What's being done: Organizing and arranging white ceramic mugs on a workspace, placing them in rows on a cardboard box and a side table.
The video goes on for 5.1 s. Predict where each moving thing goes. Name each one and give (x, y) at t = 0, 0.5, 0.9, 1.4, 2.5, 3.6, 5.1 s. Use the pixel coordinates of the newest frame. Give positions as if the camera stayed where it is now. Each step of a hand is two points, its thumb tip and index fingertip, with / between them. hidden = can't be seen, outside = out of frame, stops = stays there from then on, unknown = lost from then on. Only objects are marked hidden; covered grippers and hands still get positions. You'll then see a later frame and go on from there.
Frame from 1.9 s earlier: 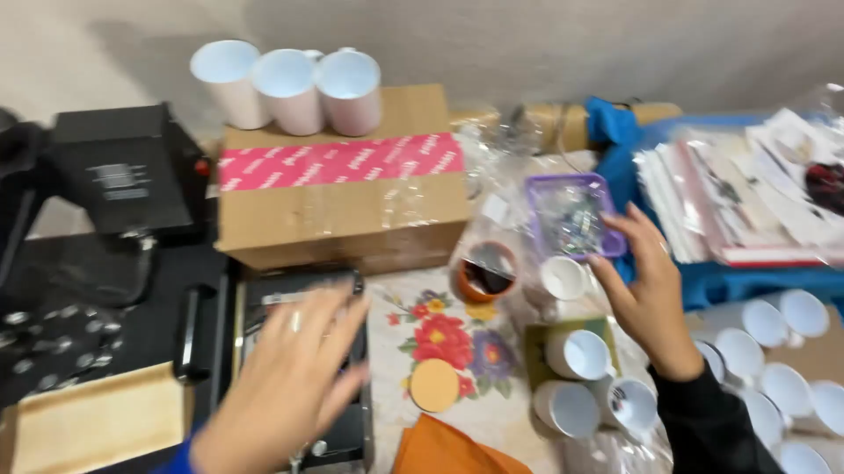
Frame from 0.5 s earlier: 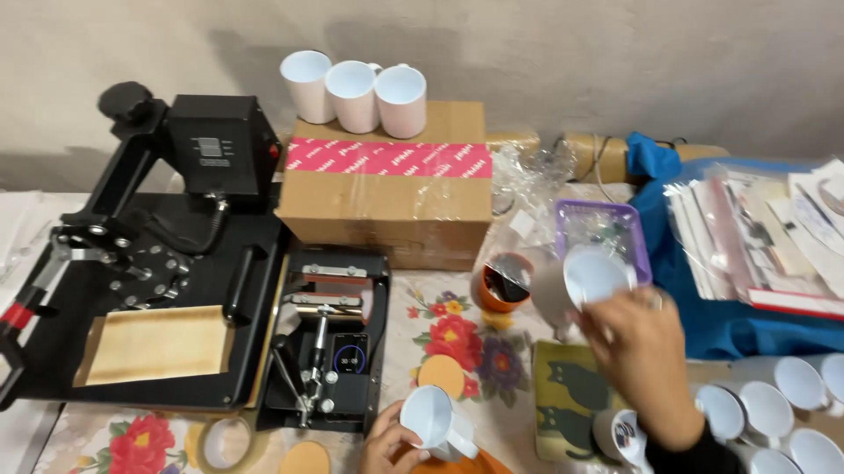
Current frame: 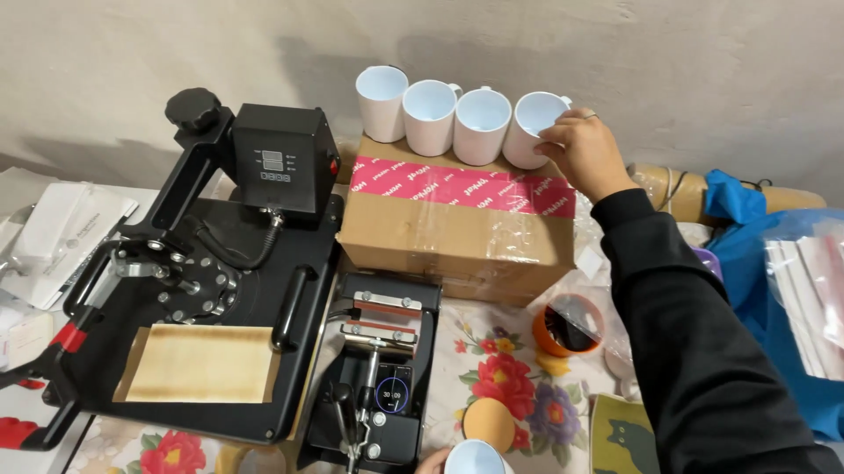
white ceramic mug: (482, 462) (477, 446) (494, 318) (452, 200) (399, 187) stops
right hand: (539, 148)/(540, 139) (537, 235)/(548, 200) (509, 369)/(531, 298) (455, 233)/(485, 188) (437, 142)/(426, 75) (486, 153)/(487, 140) (407, 231)/(427, 165)

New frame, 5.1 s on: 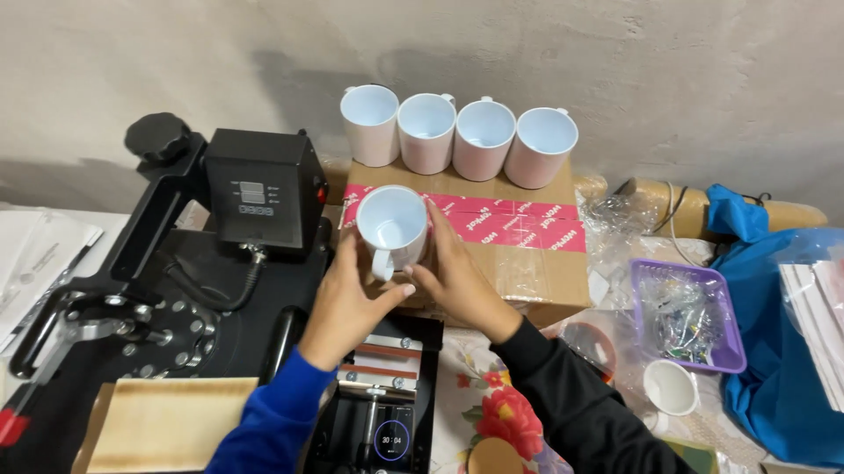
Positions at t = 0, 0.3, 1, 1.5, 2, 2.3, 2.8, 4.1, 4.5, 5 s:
white ceramic mug: (392, 228) (374, 187) (363, 166) (365, 168) (350, 165) stops
white ceramic mug: hidden hidden hidden hidden outside outside outside (497, 256) (416, 178) (409, 168)
left hand: (418, 287)/(361, 222) (355, 210)/(344, 174) (347, 199)/(345, 156) (345, 202)/(345, 154) (316, 333)/(315, 276) outside outside outside outside outside
right hand: (405, 270)/(426, 196) (374, 232)/(407, 173) (368, 208)/(398, 159) (371, 220)/(404, 179) (710, 472)/(719, 444) outside outside (505, 284)/(525, 280) (413, 198)/(416, 206) (381, 195)/(402, 167)

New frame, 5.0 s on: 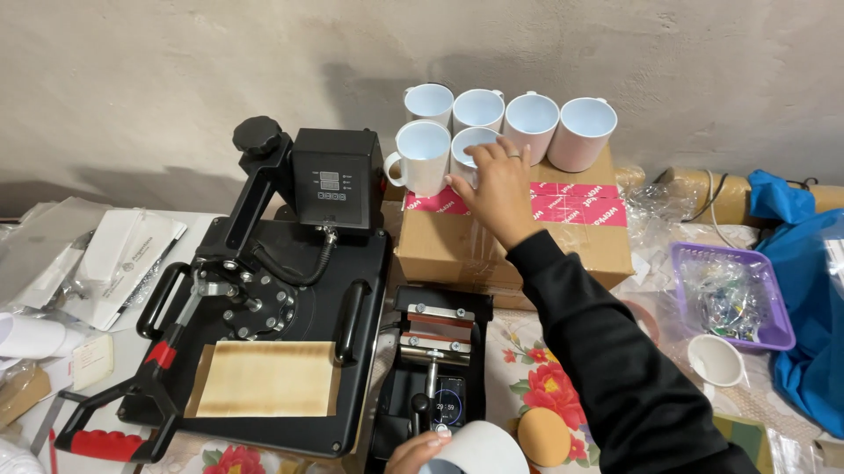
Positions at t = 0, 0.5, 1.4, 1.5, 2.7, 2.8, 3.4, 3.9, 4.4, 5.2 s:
white mug with dark items inside: (472, 453) (524, 242) (535, 165) (533, 164) (527, 164) (527, 164) (527, 164) (524, 161) (531, 166) (531, 166)
white ceramic mug: hidden hidden hidden hidden outside outside (819, 411) (605, 159) (592, 165) (591, 168)
left hand: (443, 470)/(446, 443) (536, 281)/(510, 190) (484, 194)/(486, 164) (487, 193)/(487, 164) outside outside (638, 456)/(639, 430) (518, 179)/(526, 157) (523, 183)/(522, 187) (625, 372)/(635, 343)
right hand: (450, 178)/(467, 154) (547, 304)/(575, 267) (574, 168)/(568, 191) (572, 166)/(565, 187) outside outside outside (609, 174)/(609, 161) (587, 183)/(587, 172) (727, 462)/(742, 436)

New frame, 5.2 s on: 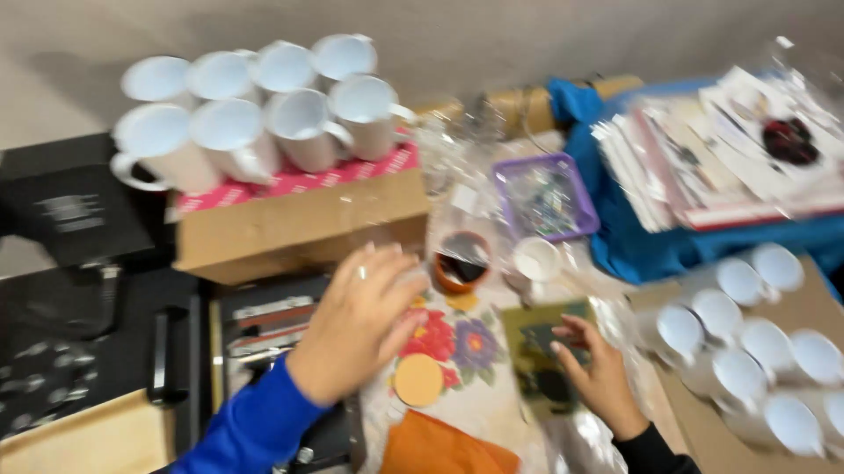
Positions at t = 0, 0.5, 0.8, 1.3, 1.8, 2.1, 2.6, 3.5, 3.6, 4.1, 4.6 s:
white mug with dark rim: (669, 332) (669, 332) (668, 328) (645, 325) (605, 366) (335, 348) (197, 221) (199, 212) (198, 213) (191, 216) (193, 218)
white ceramic mug: (727, 375) (727, 375) (727, 375) (712, 369) (719, 385) (544, 351) (277, 208) (262, 205) (259, 205) (250, 207) (244, 198)
left hand: (422, 317)/(424, 286) (662, 418)/(678, 387) (666, 352)/(677, 333) (638, 356)/(637, 344) (599, 394)/(596, 393) (330, 387)/(321, 382) (191, 246)/(188, 230) (237, 260)/(152, 207) (232, 260)/(152, 205) (228, 266)/(159, 208) (227, 266)/(165, 211)
right hand: (556, 347)/(564, 321) (819, 459)/(826, 436) (798, 453)/(786, 436) (695, 393)/(693, 386) (718, 413)/(719, 404) (564, 381)/(566, 371) (298, 232)/(286, 223) (275, 234)/(305, 179) (267, 234)/(302, 187) (265, 246)/(304, 191) (293, 224)/(306, 188)

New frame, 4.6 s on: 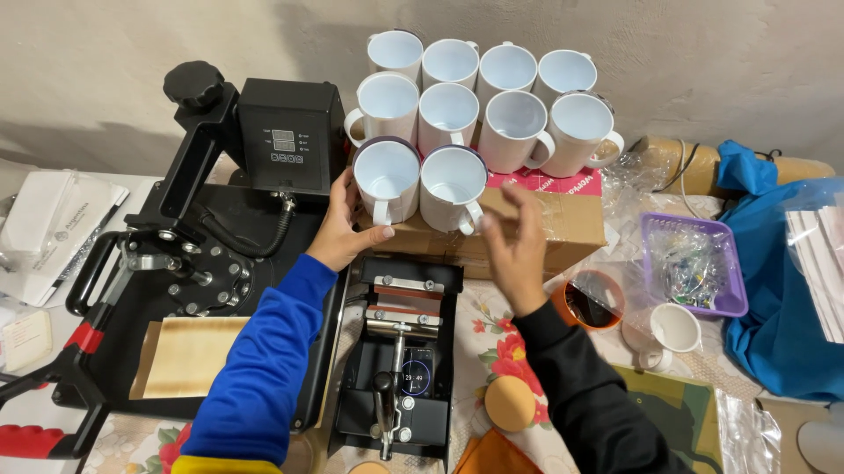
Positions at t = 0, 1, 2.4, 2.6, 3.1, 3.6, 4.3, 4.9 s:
white ceramic mug: outside outside outside outside outside outside (513, 172) (509, 183)
left hand: (398, 233)/(355, 166) (391, 228)/(358, 171) (570, 454)/(551, 383) unknown
right hand: (483, 215)/(502, 184) (474, 123)/(487, 139) (691, 342)/(690, 335) (754, 441)/(752, 433) outside outside (500, 190)/(518, 198) (590, 265)/(623, 235)

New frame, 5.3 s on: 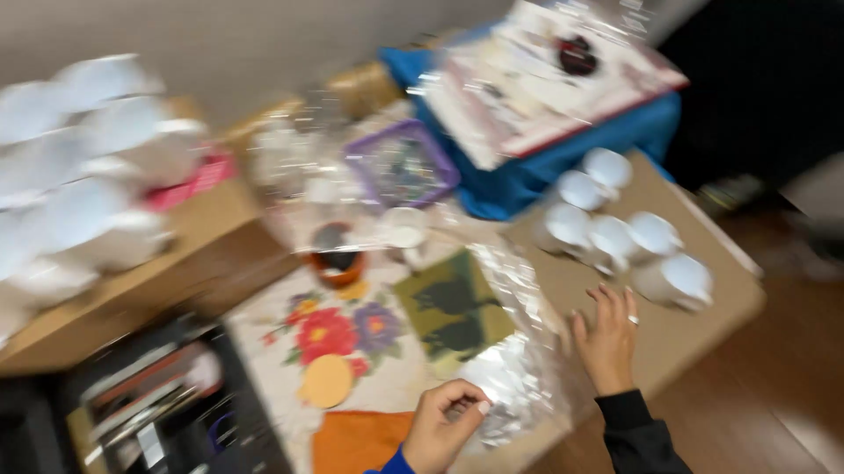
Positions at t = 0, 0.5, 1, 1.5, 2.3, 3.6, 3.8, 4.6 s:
white ceramic mug: (674, 280) (695, 275) (626, 250) (146, 197) (154, 186) (169, 192) stops
white ceramic mug: (607, 242) (607, 242) (607, 242) (607, 242) (607, 242) (593, 247) (590, 244) (415, 367)
white ceramic mug: (563, 228) (563, 228) (563, 228) (563, 228) (563, 228) (563, 228) (562, 230) (410, 442)
left hand: (485, 403)/(485, 405) (551, 402)/(554, 407) (468, 407)/(471, 408) (358, 459)/(360, 461) (362, 456)/(363, 457) (480, 429)/(483, 432) (485, 426)/(485, 429) outside/(329, 395)
right hand: (578, 312)/(589, 293) (655, 301)/(672, 276) (618, 265)/(638, 259) (213, 198)/(234, 194) (207, 205)/(163, 180) (568, 226)/(585, 229) (573, 225)/(590, 226) (433, 345)/(418, 335)

